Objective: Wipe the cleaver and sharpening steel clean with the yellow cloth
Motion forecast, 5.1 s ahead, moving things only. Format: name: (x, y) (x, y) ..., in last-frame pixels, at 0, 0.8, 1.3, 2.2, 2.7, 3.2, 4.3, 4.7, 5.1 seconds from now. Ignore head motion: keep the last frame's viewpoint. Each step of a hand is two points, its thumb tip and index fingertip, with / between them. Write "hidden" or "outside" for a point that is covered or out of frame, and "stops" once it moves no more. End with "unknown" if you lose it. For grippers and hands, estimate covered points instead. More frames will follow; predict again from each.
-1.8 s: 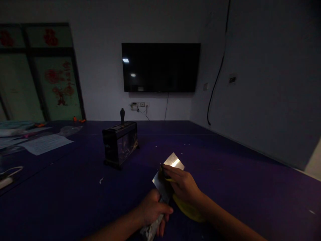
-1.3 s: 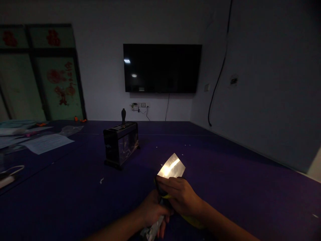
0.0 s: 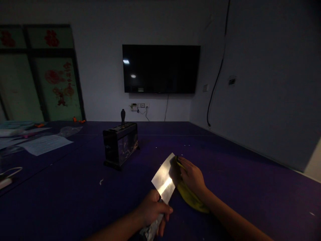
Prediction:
left hand: (173, 212)/(170, 208) (170, 204)/(168, 204) (170, 203)/(168, 204) (169, 201)/(167, 207) (169, 204)/(169, 202) (173, 212)/(171, 213) (171, 209)/(170, 208) (170, 205)/(168, 210) (167, 198)/(166, 205)
right hand: (183, 169)/(176, 160) (182, 170)/(175, 161) (182, 173)/(172, 165) (180, 174)/(170, 166) (179, 175)/(170, 169) (178, 175)/(168, 166) (177, 177)/(167, 168) (177, 180)/(164, 172) (177, 180)/(165, 171)

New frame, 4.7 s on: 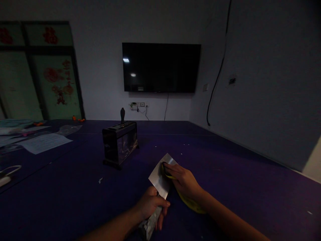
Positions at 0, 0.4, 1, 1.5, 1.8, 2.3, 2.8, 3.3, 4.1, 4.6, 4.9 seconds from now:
left hand: (170, 204)/(167, 209) (167, 197)/(165, 204) (168, 202)/(167, 202) (172, 209)/(168, 210) (170, 204)/(168, 206) (168, 197)/(166, 204) (167, 198)/(166, 202) (171, 208)/(167, 211) (167, 194)/(165, 204) (170, 204)/(165, 212) (171, 206)/(166, 214)
right hand: (176, 179)/(163, 171) (176, 179)/(165, 170) (176, 180)/(164, 173) (175, 179)/(163, 172) (174, 181)/(162, 173) (175, 181)/(164, 174) (174, 184)/(162, 177) (173, 182)/(161, 173) (173, 185)/(162, 179) (172, 184)/(160, 175) (171, 184)/(159, 177)

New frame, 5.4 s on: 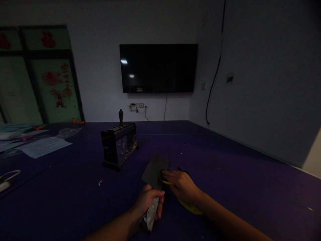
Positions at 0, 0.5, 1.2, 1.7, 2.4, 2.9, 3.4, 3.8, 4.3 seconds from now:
steel cleaver: (154, 181) (160, 183) (156, 180) (156, 180) (160, 182) (155, 180) (156, 180) (161, 183) (158, 180)
yellow cloth: (184, 203) (184, 204) (183, 205) (182, 202) (178, 202) (182, 205) (178, 200) (172, 199) (172, 199)
left hand: (164, 190)/(163, 201) (169, 203)/(166, 209) (166, 195)/(164, 204) (166, 194)/(164, 204) (169, 204)/(167, 212) (165, 195)/(164, 199) (168, 200)/(165, 206) (170, 210)/(168, 213) (169, 207)/(170, 206)
right hand: (172, 185)/(160, 179) (171, 185)/(159, 178) (171, 189)/(158, 182) (170, 193)/(159, 189) (168, 196)/(153, 188) (170, 191)/(159, 186) (167, 196)/(157, 195) (165, 197)/(152, 190) (167, 199)/(154, 194)

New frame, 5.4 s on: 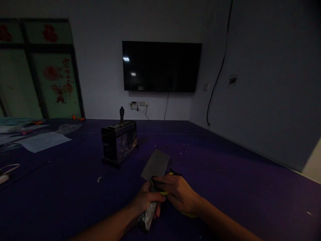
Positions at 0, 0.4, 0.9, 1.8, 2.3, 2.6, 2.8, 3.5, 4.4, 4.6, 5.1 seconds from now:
steel cleaver: (154, 177) (151, 177) (154, 177) (155, 176) (154, 174) (154, 171) (156, 172) (157, 164) (164, 169) stops
yellow cloth: (176, 201) (177, 203) (176, 201) (176, 200) (178, 197) (177, 196) (178, 197) (179, 191) (181, 198) stops
left hand: (166, 199)/(167, 193) (162, 193)/(163, 195) (164, 198)/(166, 198) (158, 192)/(161, 196) (159, 196)/(164, 196) (163, 194)/(166, 192) (168, 196)/(166, 195) (157, 183)/(146, 165) (164, 186)/(158, 177) (164, 186)/(161, 190) (162, 182)/(163, 191)
right hand: (166, 196)/(154, 191) (168, 195)/(157, 193) (166, 196)/(153, 190) (171, 182)/(161, 175) (174, 176)/(167, 167) (174, 177)/(165, 167) (174, 177)/(165, 168) (177, 168)/(170, 165) (173, 165)/(171, 168) (172, 165)/(171, 169) (172, 166)/(173, 172)

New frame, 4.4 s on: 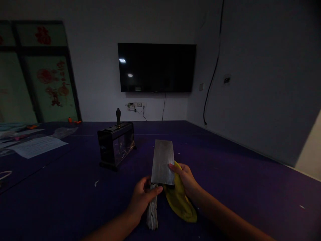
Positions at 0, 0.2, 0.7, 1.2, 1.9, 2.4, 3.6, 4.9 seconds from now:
steel cleaver: (162, 169) (162, 170) (161, 171) (155, 169) (154, 167) (154, 167) (154, 167) (151, 166)
left hand: (162, 187)/(156, 178) (162, 187)/(160, 191) (160, 183)/(161, 192) (156, 179)/(155, 194) (154, 182)/(152, 182) (153, 185)/(152, 182) (152, 185)/(151, 184) (151, 183)/(148, 183)
right hand: (170, 165)/(169, 169) (170, 166)/(169, 170) (169, 166)/(171, 172) (170, 165)/(170, 167) (174, 177)/(161, 169) (172, 179)/(160, 172) (171, 185)/(160, 180) (172, 184)/(159, 180)

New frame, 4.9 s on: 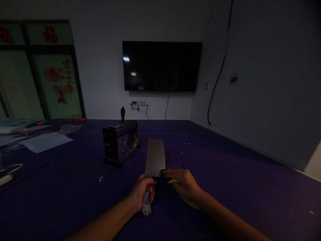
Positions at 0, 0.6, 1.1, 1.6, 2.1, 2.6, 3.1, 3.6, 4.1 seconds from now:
steel cleaver: (155, 165) (154, 165) (159, 167) (158, 166) (158, 167) (160, 169) (158, 167) (162, 170) (159, 168)
left hand: (155, 181)/(152, 181) (154, 180)/(151, 183) (157, 185)/(154, 183) (155, 183)/(154, 182) (156, 184)/(154, 183) (157, 186)/(155, 184) (156, 183)/(154, 182) (157, 187)/(156, 183) (156, 184)/(154, 183)
right hand: (175, 182)/(163, 178) (174, 185)/(162, 179) (178, 176)/(167, 169) (177, 179)/(165, 173) (178, 176)/(167, 169) (179, 173)/(169, 164) (177, 175)/(167, 169) (180, 169)/(172, 161) (178, 175)/(168, 168)

